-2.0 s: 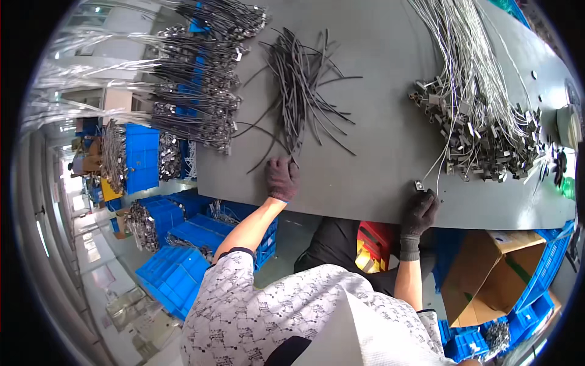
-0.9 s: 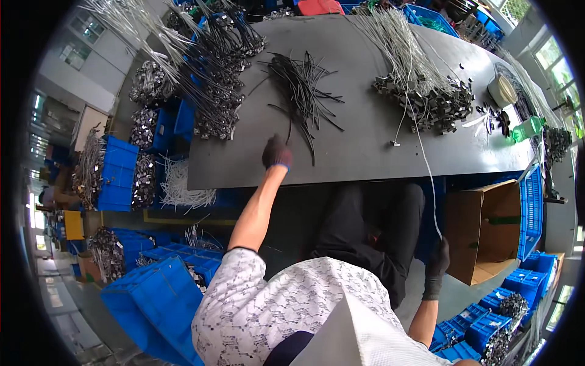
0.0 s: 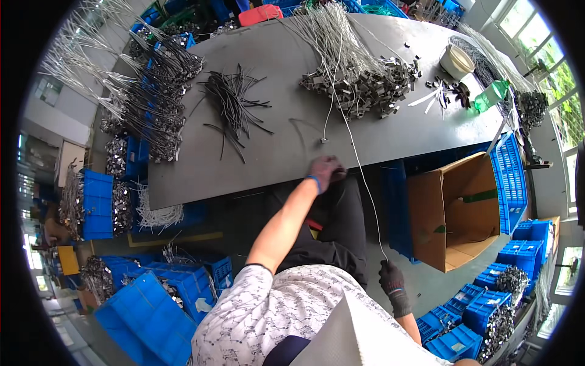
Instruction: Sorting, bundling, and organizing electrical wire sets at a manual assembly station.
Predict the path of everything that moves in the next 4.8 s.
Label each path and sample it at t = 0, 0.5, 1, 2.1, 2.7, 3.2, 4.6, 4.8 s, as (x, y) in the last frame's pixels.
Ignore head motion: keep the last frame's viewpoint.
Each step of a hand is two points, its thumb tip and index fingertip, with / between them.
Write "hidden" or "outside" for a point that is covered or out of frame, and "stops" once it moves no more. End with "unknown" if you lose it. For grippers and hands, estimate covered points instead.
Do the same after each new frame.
silver wire with metal connector: (359, 165) (370, 188) (357, 174) (279, 86) stops
silver wire with metal connector: (336, 69) (336, 69) (336, 69) (336, 63) (364, 156) (364, 188) (288, 85) (281, 83)
thin black sleeve tube: (275, 124) (329, 84) (308, 82) (290, 121) stops
thin black sleeve tube: hidden hidden hidden (232, 139) (256, 142) hidden (318, 125) (303, 117)
left hand: (338, 162)/(339, 161) (353, 113)/(356, 116) (336, 124)/(336, 125) (247, 153)/(235, 152) (276, 162)/(277, 160) (355, 138)/(356, 139) (344, 170)/(343, 173) (321, 156)/(320, 157)
right hand: (384, 267)/(382, 264) (392, 300)/(391, 298) (394, 283)/(394, 281) (324, 132)/(335, 131) (385, 278)/(384, 277) (375, 312)/(373, 308) (352, 167)/(354, 161) (327, 145)/(330, 143)

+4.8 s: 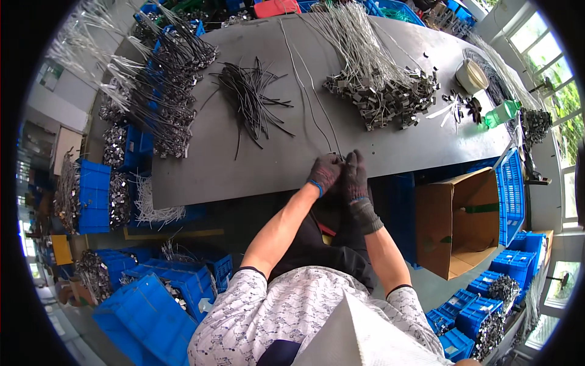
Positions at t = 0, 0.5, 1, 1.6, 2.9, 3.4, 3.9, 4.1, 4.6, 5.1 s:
silver wire with metal connector: hidden hidden (395, 143) (389, 209) (340, 88) (315, 85) stops
silver wire with metal connector: hidden hidden hidden hidden hidden hidden (382, 124) (396, 127) (395, 171) (390, 201)
thin black sleeve tube: hidden hidden (278, 130) hidden (347, 128) (319, 124) stops
thin black sleeve tube: hidden hidden hidden hidden hidden hidden (246, 126) (254, 128) (273, 145) (359, 152)
left hand: (344, 164)/(342, 165) (293, 133)/(282, 136) (295, 148)/(297, 152) (386, 154)/(386, 157) (353, 164)/(353, 168) (267, 136)/(253, 134) (258, 146)/(254, 146) (266, 145)/(257, 144) (291, 162)/(292, 163) (390, 173)/(390, 177)
right hand: (355, 155)/(355, 152) (371, 120)/(380, 116) (393, 226)/(395, 219) (369, 321)/(368, 318) (358, 161)/(360, 157) (383, 124)/(391, 111) (375, 155)/(384, 156) (389, 159)/(390, 161) (388, 290)/(388, 286) (381, 312)/(379, 308)

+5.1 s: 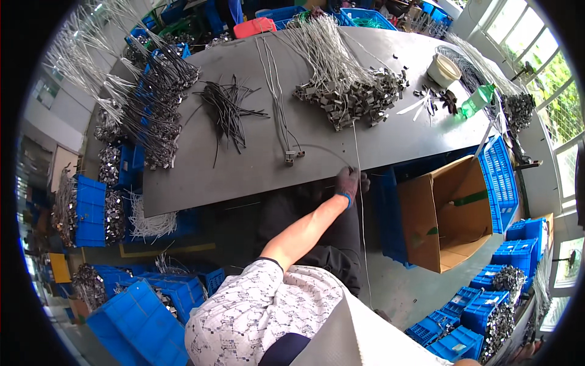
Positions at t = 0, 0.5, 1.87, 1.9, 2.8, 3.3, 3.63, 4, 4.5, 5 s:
silver wire with metal connector: (360, 192) (337, 184) (281, 92) (281, 92) (281, 92) (281, 92) (281, 92) (281, 92) (281, 92) hidden
silver wire with metal connector: hidden hidden hidden hidden (372, 166) (355, 188) (348, 183) (340, 179) (305, 99) (277, 101)
thin black sleeve tube: (327, 150) (276, 94) (286, 125) stops
thin black sleeve tube: hidden hidden hidden hidden hidden (317, 111) (279, 79) (261, 88) (324, 138) (295, 125)
left hand: (359, 167)/(360, 171) (313, 116)/(313, 118) (252, 146)/(247, 151) (248, 146)/(242, 151) (318, 170)/(318, 169) (340, 135)/(340, 137) (317, 110)/(317, 114) (309, 117)/(311, 121) (343, 179)/(345, 181) (311, 146)/(315, 149)
right hand: (375, 313)/(372, 309) (383, 303)/(382, 298) (345, 124)/(351, 128) (347, 126)/(352, 130) (374, 303)/(375, 301) (371, 319)/(370, 317) (372, 308)/(372, 306) (375, 312)/(374, 311) (358, 194)/(358, 188) (324, 171)/(315, 174)

